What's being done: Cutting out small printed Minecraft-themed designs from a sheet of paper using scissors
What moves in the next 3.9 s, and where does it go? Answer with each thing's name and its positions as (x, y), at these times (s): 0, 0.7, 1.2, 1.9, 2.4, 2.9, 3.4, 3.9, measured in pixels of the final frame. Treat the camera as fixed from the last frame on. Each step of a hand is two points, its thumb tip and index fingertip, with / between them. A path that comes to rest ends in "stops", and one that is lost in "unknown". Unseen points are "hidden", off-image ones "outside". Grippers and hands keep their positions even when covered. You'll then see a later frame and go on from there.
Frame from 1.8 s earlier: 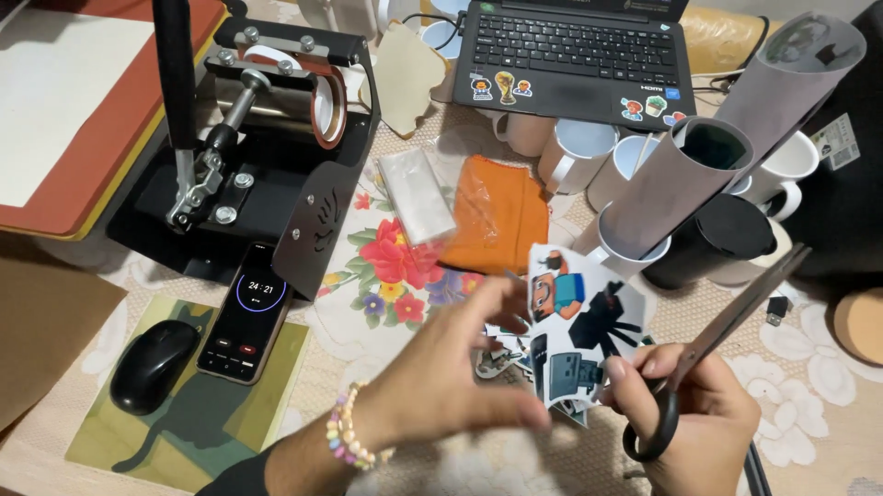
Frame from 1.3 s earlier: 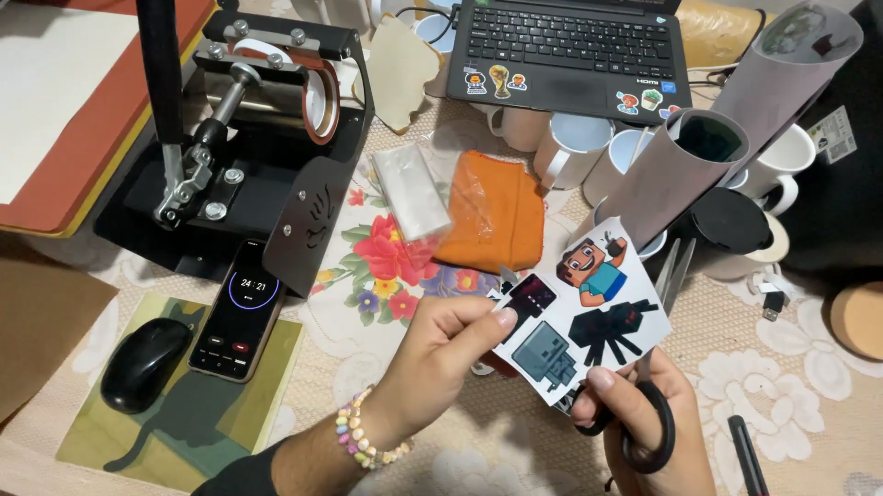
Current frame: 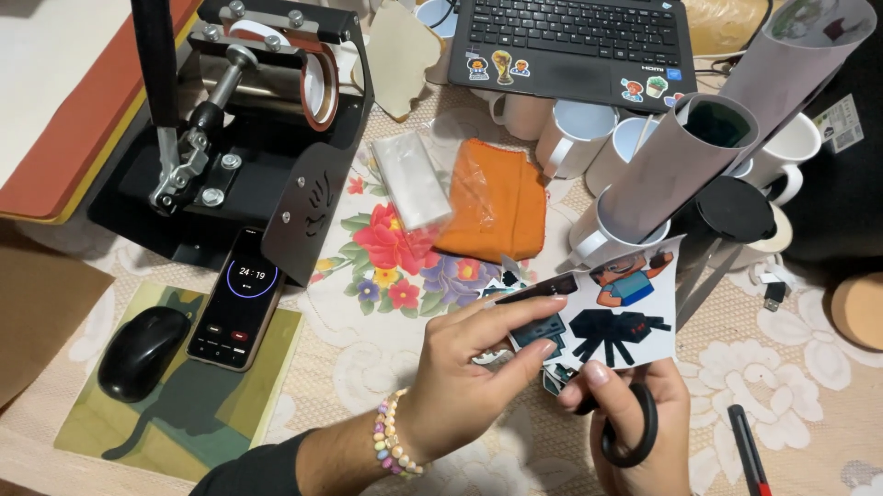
black-handled scissors: (646, 369) (601, 385) (525, 426) (553, 410) (552, 400) (551, 399) (560, 407) (561, 407)
printed Minecraft character sheet: (593, 310) (578, 328) (526, 258) (557, 297) (557, 295) (558, 296) (571, 319) (573, 320)
left hand: (549, 344)/(557, 303) (538, 341)/(544, 282) (504, 309)/(485, 214) (531, 340)/(527, 250) (529, 338)/(528, 250) (528, 339)/(528, 250) (540, 361)/(548, 271) (540, 361)/(550, 272)
right hand: (590, 365)/(602, 325) (554, 382)/(550, 366) (480, 443)/(493, 407) (504, 441)/(526, 425) (505, 431)/(535, 431) (506, 429)/(536, 432) (515, 437)/(536, 443) (516, 432)/(536, 441)

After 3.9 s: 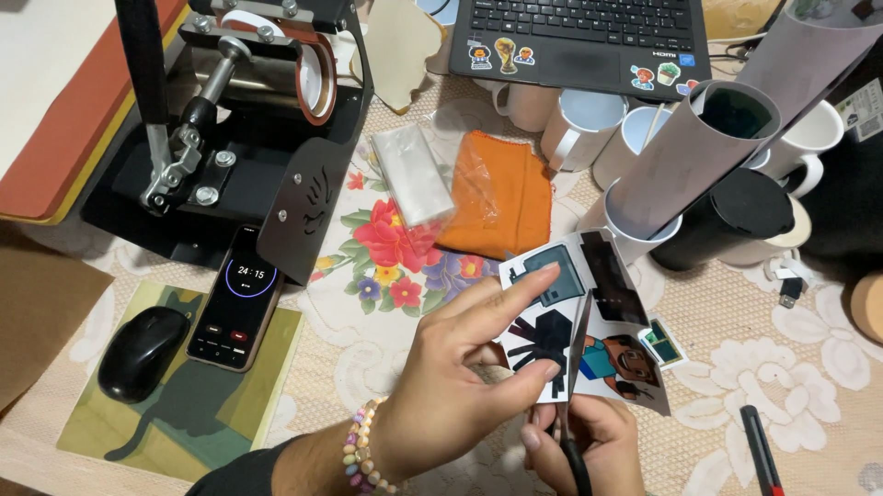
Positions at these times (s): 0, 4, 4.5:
black-handled scissors: (567, 406) hidden (672, 365)
printed Minecraft character sheet: (579, 320) (555, 345) (525, 320)
left hand: (544, 362)/(555, 270) (532, 336)/(542, 302) (508, 329)/(532, 258)

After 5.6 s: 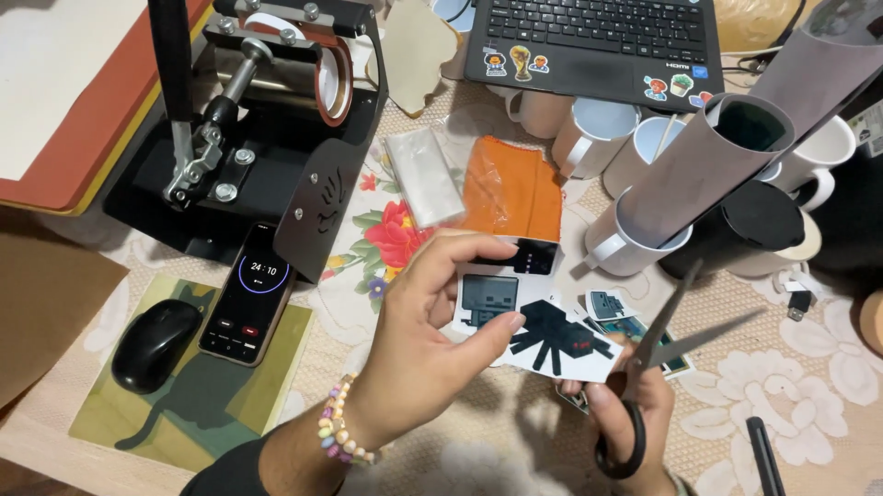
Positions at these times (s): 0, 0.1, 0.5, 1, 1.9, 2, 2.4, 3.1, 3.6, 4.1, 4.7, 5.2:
black-handled scissors: (639, 365) (621, 368) (603, 418) (576, 414) (568, 413) (568, 413) (566, 411) (566, 405) (567, 415) (566, 415) (568, 417) (608, 417)
printed Minecraft character sheet: (531, 310) (519, 314) (508, 360) (511, 378) (511, 379) (512, 379) (510, 378) (510, 377) (511, 388) (512, 387) (513, 386) (496, 338)
left hand: (516, 315)/(514, 259) (507, 314)/(521, 253) (487, 362)/(551, 305) (503, 384)/(559, 327) (499, 384)/(557, 326) (495, 383)/(556, 326) (497, 382)/(557, 326) (501, 366)/(552, 320) (503, 379)/(560, 336) (505, 382)/(559, 338) (505, 353)/(546, 326) (485, 318)/(521, 272)
right hand: (587, 391)/(584, 385) (577, 396)/(574, 386) (578, 457)/(618, 455) (556, 460)/(590, 472) (546, 449)/(585, 469) (545, 451)/(585, 467) (546, 452)/(586, 469) (549, 459)/(586, 473) (544, 457)/(586, 473) (546, 455)/(587, 473) (551, 451)/(585, 474) (592, 456)/(621, 462)

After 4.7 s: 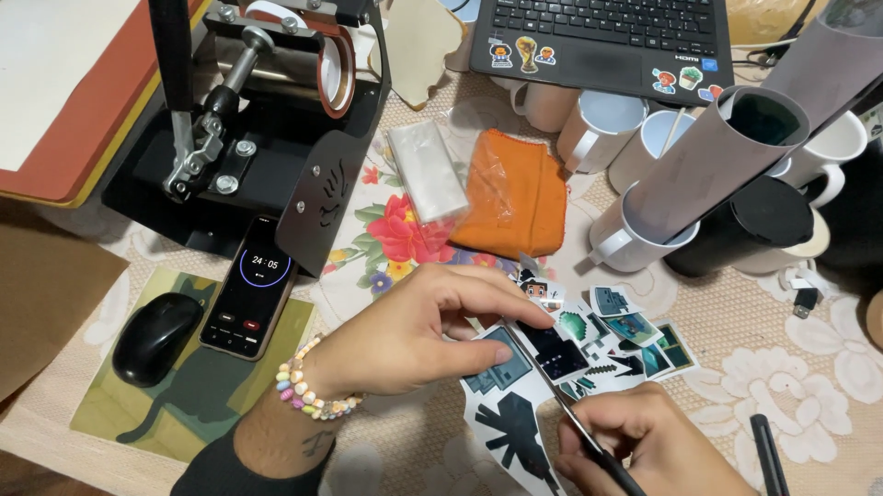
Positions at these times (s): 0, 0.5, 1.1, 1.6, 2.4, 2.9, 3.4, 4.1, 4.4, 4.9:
black-handled scissors: (571, 416) (612, 417) (627, 370) (661, 367) (551, 429) (568, 415) (568, 413) (565, 411) (565, 413) (570, 416)
printed Minecraft character sheet: (517, 386) (500, 337) (544, 396) (595, 336) (563, 319) (580, 350) (579, 350) (575, 347) (573, 354) (579, 366)
left hand: (510, 352)/(551, 326) (489, 316)/(526, 270) (559, 369)/(552, 300) (564, 341)/(553, 355) (537, 318)/(539, 302) (558, 346)/(559, 334) (560, 348)/(560, 335) (557, 347)/(550, 347) (556, 352)/(539, 363) (562, 364)/(555, 372)
right hand: (553, 451)/(589, 475) (595, 456)/(625, 462) (568, 390)/(610, 395) (595, 375)/(629, 385) (495, 454)/(524, 449) (516, 444)/(542, 444) (515, 442)/(543, 444) (511, 435)/(546, 450) (512, 436)/(545, 449) (521, 434)/(547, 446)

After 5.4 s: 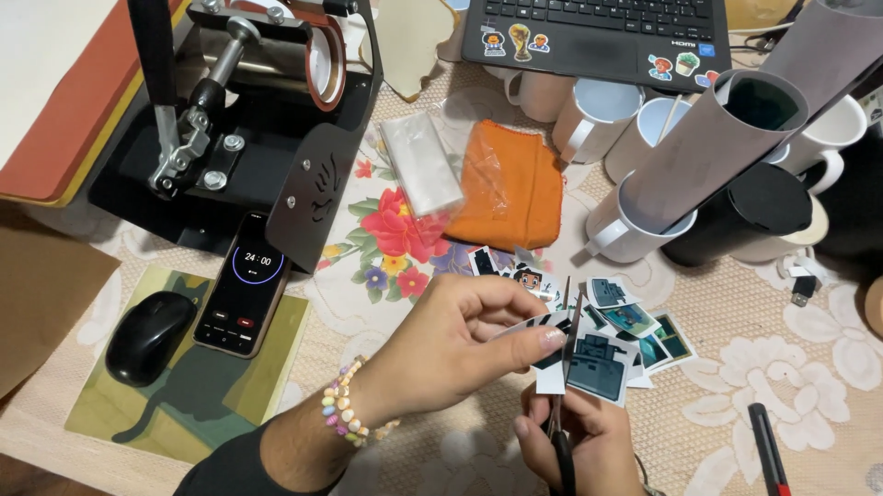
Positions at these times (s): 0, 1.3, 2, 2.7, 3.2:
black-handled scissors: (560, 400) (576, 397) (575, 386) (670, 364) (696, 413)
printed Minecraft character sheet: (566, 358) (565, 372) (561, 363) (506, 329) (506, 319)
left hand: (553, 341)/(552, 334) (551, 349)/(544, 358) (550, 345)/(538, 364) (512, 317)/(493, 322) (514, 305)/(503, 281)
right hand: (516, 424)/(538, 431) (525, 430)/(543, 426) (528, 418)/(537, 391) (620, 379)/(638, 350) (684, 445)/(701, 411)

